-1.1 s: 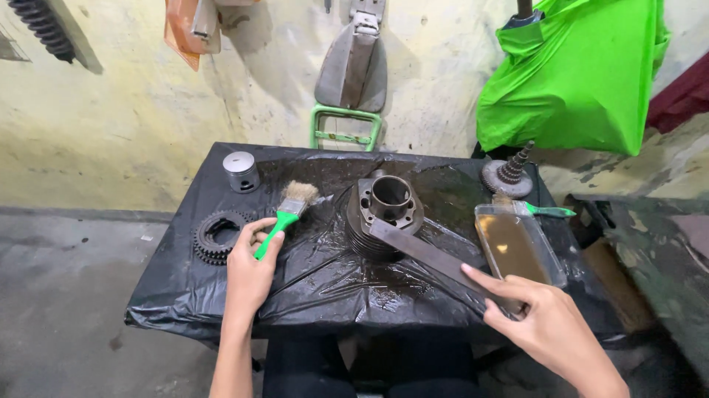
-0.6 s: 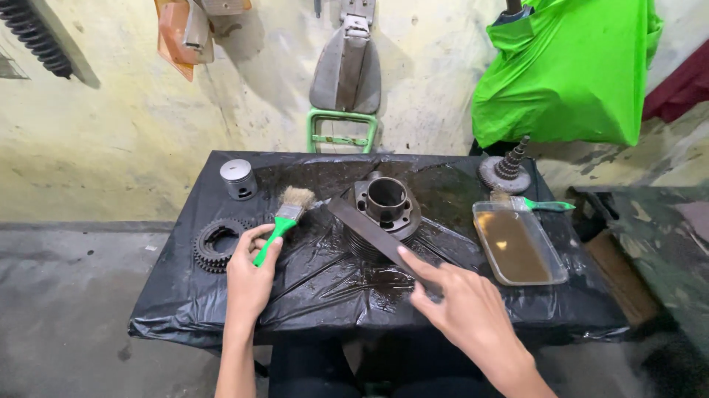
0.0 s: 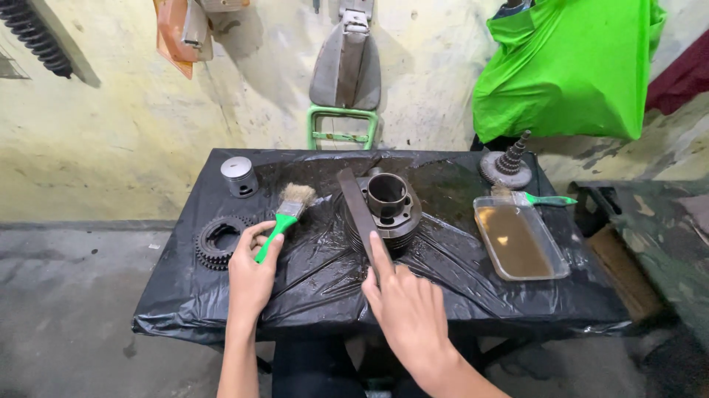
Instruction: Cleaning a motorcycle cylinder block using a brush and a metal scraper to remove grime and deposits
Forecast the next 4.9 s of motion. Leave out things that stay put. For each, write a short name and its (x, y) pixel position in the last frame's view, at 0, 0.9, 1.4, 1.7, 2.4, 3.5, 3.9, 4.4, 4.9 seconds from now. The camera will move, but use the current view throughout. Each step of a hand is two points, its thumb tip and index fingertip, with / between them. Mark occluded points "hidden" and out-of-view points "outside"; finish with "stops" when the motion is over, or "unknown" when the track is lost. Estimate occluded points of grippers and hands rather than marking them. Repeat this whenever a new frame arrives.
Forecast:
long flat metal scraper (file): (363, 227) (363, 233) (367, 244) (356, 212) (359, 226) (432, 252) (435, 226) (449, 246) (442, 245)
right hand: (369, 277)/(375, 233) (360, 277)/(371, 236) (370, 299)/(378, 252) (349, 250)/(361, 215) (356, 269)/(367, 228) (438, 307)/(438, 260) (446, 263)/(444, 227) (469, 291)/(461, 257) (459, 290)/(452, 257)

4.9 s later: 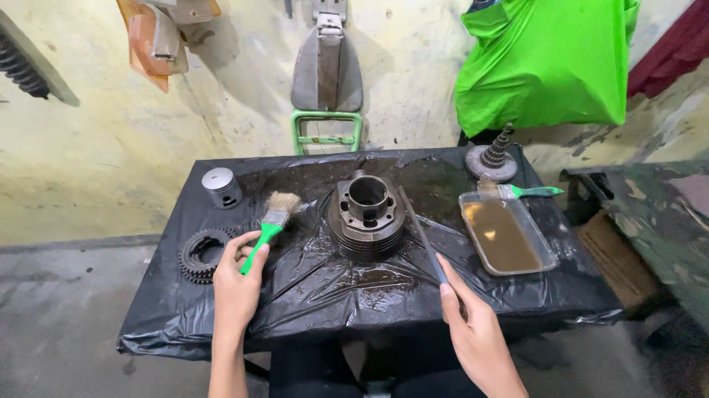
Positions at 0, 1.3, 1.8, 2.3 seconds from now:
green-handled paint brush: (270, 230) (388, 264) (505, 237) (436, 205)
long flat metal scraper (file): (427, 243) (453, 268) stops
left hand: (264, 247)/(260, 234) (382, 313)/(358, 281) (428, 382)/(434, 376) (385, 372)/(382, 384)
right hand: (445, 288)/(438, 255) (398, 327)/(393, 293) (524, 274)/(532, 263) (457, 207)/(449, 202)

